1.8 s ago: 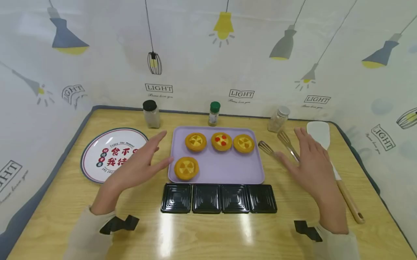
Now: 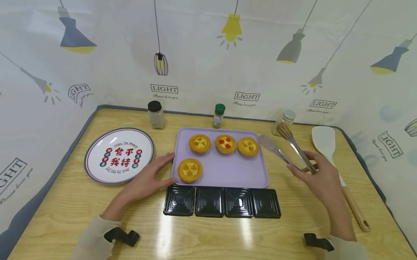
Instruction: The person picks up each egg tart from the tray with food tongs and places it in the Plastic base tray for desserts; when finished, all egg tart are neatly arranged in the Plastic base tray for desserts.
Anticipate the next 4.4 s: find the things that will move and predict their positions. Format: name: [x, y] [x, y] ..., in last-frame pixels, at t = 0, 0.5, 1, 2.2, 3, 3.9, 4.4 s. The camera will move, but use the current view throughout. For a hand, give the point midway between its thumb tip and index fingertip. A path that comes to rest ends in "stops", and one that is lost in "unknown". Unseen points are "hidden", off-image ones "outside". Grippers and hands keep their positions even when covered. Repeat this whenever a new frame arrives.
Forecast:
metal food tongs: [289, 152] [273, 159] [270, 160] [268, 159] [242, 173] [209, 200] [209, 200]
yellow egg tart: [248, 147] [248, 147] [248, 147] [247, 146] [208, 160] [179, 199] [179, 200]
right hand: [291, 158] [277, 164] [274, 165] [273, 165] [248, 178] [219, 200] [219, 200]

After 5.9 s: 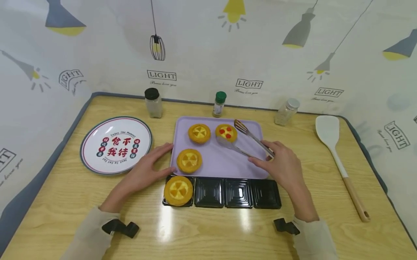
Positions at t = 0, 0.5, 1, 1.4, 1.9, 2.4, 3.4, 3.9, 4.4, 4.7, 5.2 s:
metal food tongs: [248, 144] [248, 144] [249, 144] [248, 144] [250, 152] [250, 181] [245, 195] [247, 157] [223, 140] stops
egg tart with red topping: [226, 134] [226, 134] [226, 134] [225, 133] [221, 139] [214, 172] [211, 191] stops
right hand: [254, 150] [254, 150] [254, 150] [254, 150] [256, 157] [257, 183] [252, 195] [252, 163] [233, 147] [228, 147] [227, 146]

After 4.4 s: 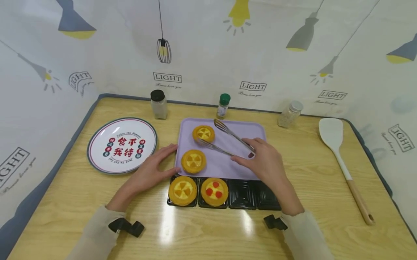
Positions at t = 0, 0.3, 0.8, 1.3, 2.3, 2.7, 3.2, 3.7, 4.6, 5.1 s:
metal food tongs: [227, 142] [224, 142] [224, 142] [230, 138] [281, 191] [280, 202] [279, 204] [283, 202] [224, 163] [217, 162]
yellow egg tart: [204, 135] [204, 135] [204, 135] [209, 129] [245, 178] [244, 191] stops
right hand: [237, 149] [231, 148] [230, 148] [238, 145] [285, 194] [282, 203] [281, 205] [285, 202] [234, 167] [226, 166]

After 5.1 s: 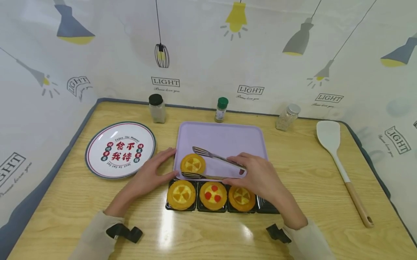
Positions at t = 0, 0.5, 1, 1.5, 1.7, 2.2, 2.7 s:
metal food tongs: [215, 166] [222, 161] [282, 175] [307, 202] [305, 207] [309, 204] [304, 159]
yellow egg tart: [193, 165] [198, 156] [251, 164] [270, 186] [270, 192] stops
right hand: [225, 170] [231, 167] [288, 181] [307, 204] [307, 208] [312, 204] [308, 166]

